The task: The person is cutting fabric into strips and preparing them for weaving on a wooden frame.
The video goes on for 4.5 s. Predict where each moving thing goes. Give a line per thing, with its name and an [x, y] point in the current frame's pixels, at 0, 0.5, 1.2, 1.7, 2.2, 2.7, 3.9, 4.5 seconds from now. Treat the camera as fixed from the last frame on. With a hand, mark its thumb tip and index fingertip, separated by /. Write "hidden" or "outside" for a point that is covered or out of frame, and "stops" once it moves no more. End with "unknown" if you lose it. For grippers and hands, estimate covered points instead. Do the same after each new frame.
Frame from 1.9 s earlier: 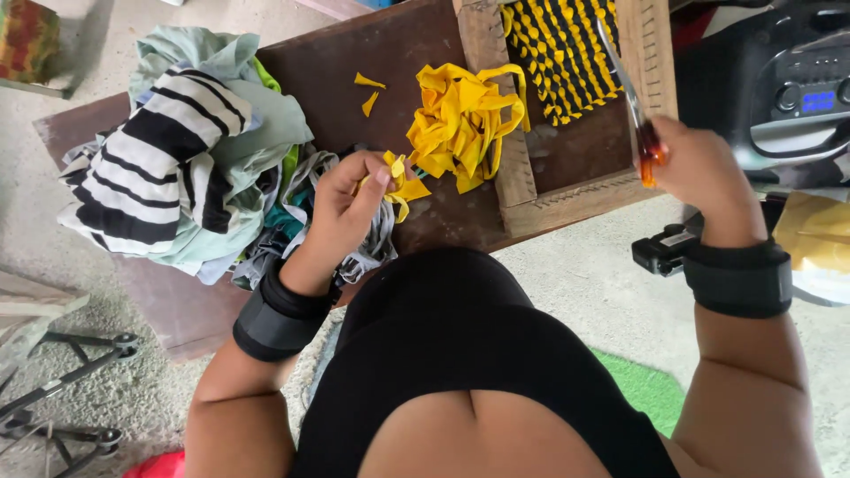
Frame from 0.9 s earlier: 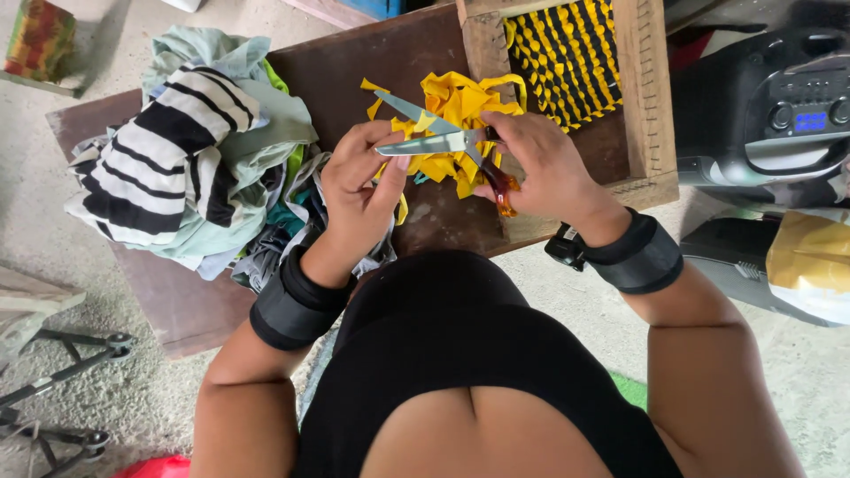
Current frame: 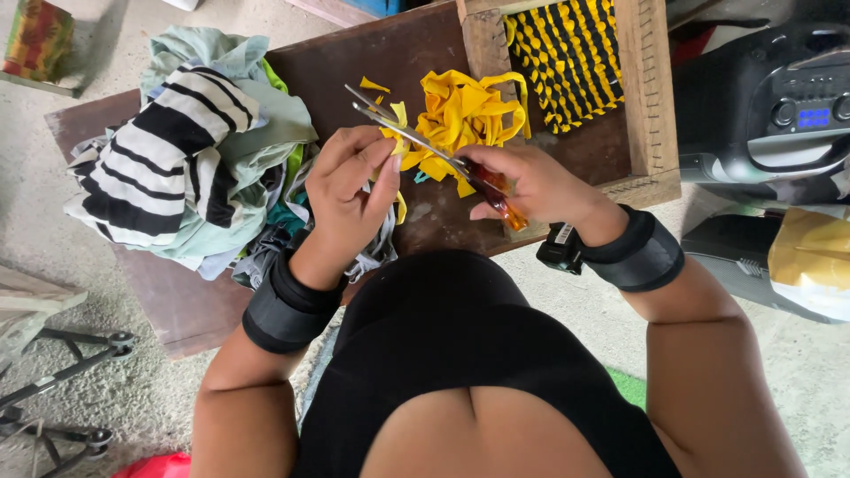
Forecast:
orange-handled scissors: [452, 162] [451, 180] [454, 193] [459, 200] [456, 149] [445, 163] [472, 154] [500, 191]
yellow fabric strip: [398, 143] [396, 171] [401, 187] [405, 191] [402, 194] [427, 189] [413, 191] [408, 193]
left hand: [395, 158]/[392, 144] [391, 164]/[378, 105] [397, 183]/[408, 169] [402, 190]/[418, 180] [400, 172]/[397, 163] [435, 199]/[436, 186] [435, 204]/[442, 186] [421, 206]/[424, 180]
right hand: [470, 219]/[458, 153] [476, 235]/[455, 176] [481, 243]/[457, 193] [480, 249]/[454, 207] [473, 208]/[472, 143] [456, 193]/[450, 153] [486, 191]/[479, 144] [522, 214]/[510, 182]

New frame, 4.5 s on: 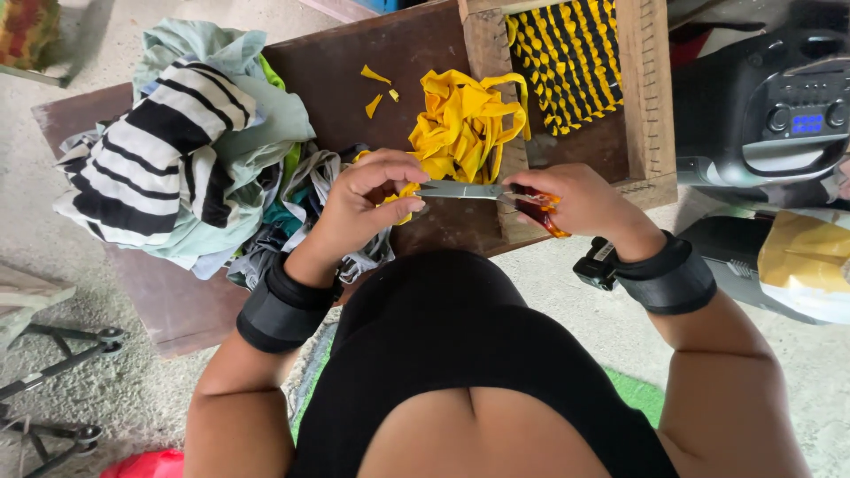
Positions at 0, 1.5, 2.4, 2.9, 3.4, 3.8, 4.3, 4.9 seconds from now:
orange-handled scissors: [497, 193] [565, 119] [540, 134] stops
yellow fabric strip: [404, 194] [386, 176] [431, 131] [502, 83] [469, 104] [460, 102] [428, 102] [428, 102]
bundle of gray and black fabric strips: [361, 250] [361, 250] [361, 250] [361, 250] [361, 250] [361, 250] [339, 221] [343, 265]
left hand: [417, 207]/[421, 181] [367, 164]/[379, 155] [440, 131]/[445, 110] [435, 173]/[425, 167] [457, 134]/[451, 135] [375, 166]/[367, 132] [363, 230]/[351, 214] [350, 151]/[358, 135]
right hand: [518, 216]/[507, 183] [566, 157]/[588, 147] [439, 153]/[422, 125] [577, 56]/[580, 27] [463, 139]/[464, 103] [470, 124]/[475, 89] [392, 198]/[378, 175] [388, 195]/[366, 144]

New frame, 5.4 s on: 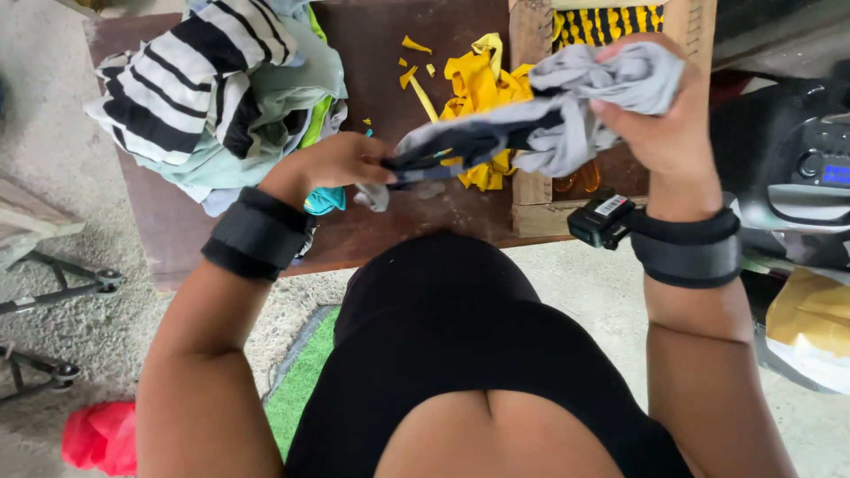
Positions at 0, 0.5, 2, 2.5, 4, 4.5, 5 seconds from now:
bundle of gray and black fabric strips: [584, 106] [710, 59] [671, 58] [476, 140] [491, 177] stops
dark blue fabric strip: [418, 173] [348, 184] [229, 114] [250, 163] [570, 74] [570, 126] [535, 100]
left hand: [392, 181]/[395, 174] [332, 186]/[325, 190] [165, 144]/[201, 141] [257, 218]/[241, 190] [428, 158]/[428, 160] [339, 197]/[348, 200] [298, 186]/[310, 188]
right hand: [596, 105]/[613, 63] [760, 48]/[814, 6] [655, 72]/[709, 19] [487, 178]/[470, 127] outside/[774, 127] unknown

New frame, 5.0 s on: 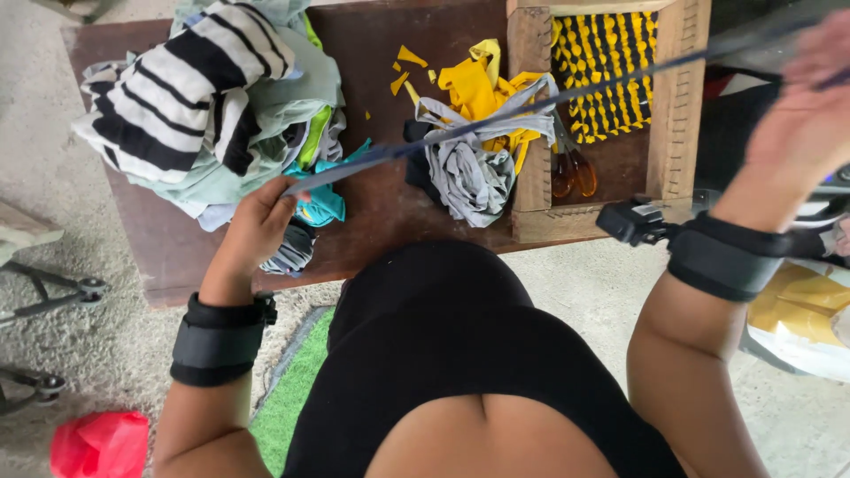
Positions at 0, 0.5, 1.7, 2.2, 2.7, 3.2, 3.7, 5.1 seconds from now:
orange-handled scissors: [563, 146] [563, 146] [563, 146] [563, 146] [563, 146] [563, 146] [563, 146] [660, 121]
dark blue fabric strip: [531, 106] [445, 160] [477, 109] [436, 154] [424, 129] [474, 150] [491, 155] [427, 104]
left hand: [292, 198]/[305, 199] [439, 213]/[442, 130] [469, 130]/[470, 146] [421, 176]/[426, 193] [428, 148]/[441, 142] [474, 173]/[470, 162] [494, 172]/[495, 162] [454, 127]/[452, 117]
right hand: outside/[815, 84] [457, 195]/[448, 177] [527, 129]/[522, 115] [537, 139]/[536, 127] [499, 149]/[506, 122] [504, 152]/[503, 125] [577, 126]/[576, 122] [641, 169]/[638, 157]

